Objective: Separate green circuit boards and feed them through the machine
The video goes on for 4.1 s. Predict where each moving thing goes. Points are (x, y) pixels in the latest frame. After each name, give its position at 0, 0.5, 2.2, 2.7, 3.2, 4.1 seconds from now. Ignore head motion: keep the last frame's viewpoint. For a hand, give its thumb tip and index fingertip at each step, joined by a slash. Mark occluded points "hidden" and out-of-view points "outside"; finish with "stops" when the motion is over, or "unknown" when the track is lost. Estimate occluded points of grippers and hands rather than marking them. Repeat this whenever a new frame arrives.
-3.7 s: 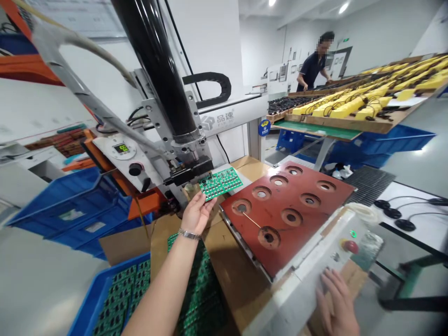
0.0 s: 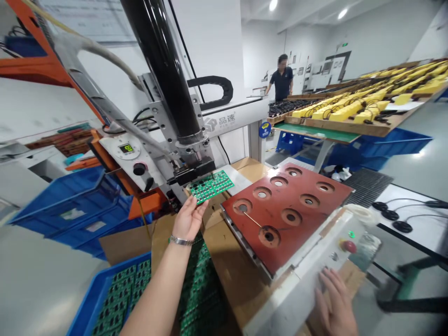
left hand: (196, 198)/(195, 194) (196, 201)/(195, 198) (196, 197)/(195, 194) (195, 199)/(193, 196) (191, 204)/(189, 198) (190, 206)/(188, 199)

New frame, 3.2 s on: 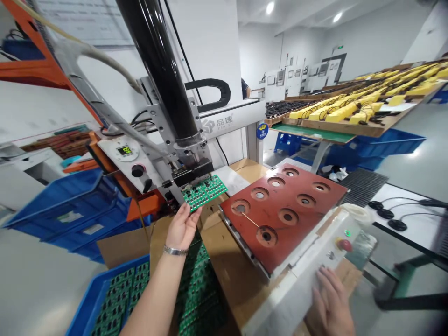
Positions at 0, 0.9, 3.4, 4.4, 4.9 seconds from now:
green circuit board panel: (206, 192) (204, 193) (201, 190) (218, 242) (218, 242)
left hand: (190, 205)/(188, 199) (188, 207)/(187, 200) (186, 203)/(186, 199) (178, 285)/(180, 280) unknown

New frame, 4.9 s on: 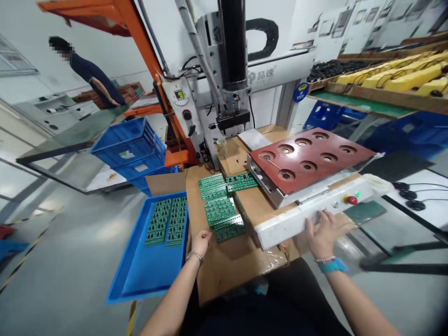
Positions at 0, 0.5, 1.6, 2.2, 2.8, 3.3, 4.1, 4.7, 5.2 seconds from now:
green circuit board panel: (228, 228) (226, 225) (245, 137) (261, 129) (263, 130) (260, 128) (259, 126) (260, 128) (256, 130)

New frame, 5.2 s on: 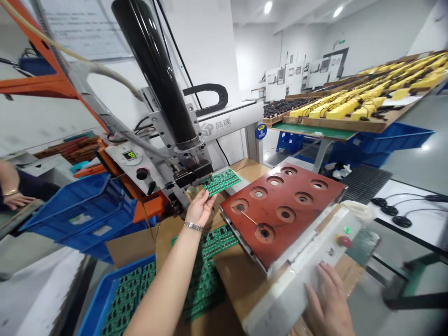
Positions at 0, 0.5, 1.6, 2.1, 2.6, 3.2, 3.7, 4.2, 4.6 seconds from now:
green circuit board panel: (221, 182) (219, 181) (221, 184) (223, 185) (220, 183) (214, 188) (211, 189) stops
left hand: (205, 188)/(207, 185) (202, 187)/(203, 184) (205, 190)/(207, 186) (207, 191)/(208, 188) (206, 191)/(206, 187) (200, 198)/(199, 192) (196, 202)/(195, 196) stops

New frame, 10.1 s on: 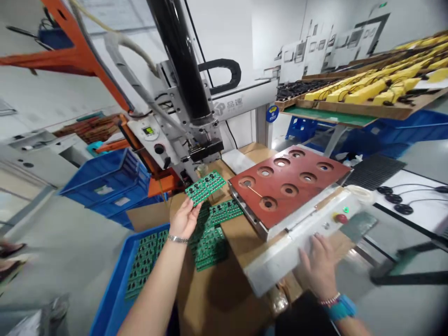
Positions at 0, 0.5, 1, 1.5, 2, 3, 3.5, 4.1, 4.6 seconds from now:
green circuit board panel: (205, 188) (221, 298) (227, 293) (227, 293) (227, 293) hidden hidden hidden hidden
green circuit board panel: (211, 248) (211, 248) (211, 248) (201, 250) (217, 172) (237, 159) (235, 160) stops
left hand: (193, 201)/(192, 192) (205, 313)/(205, 304) unknown

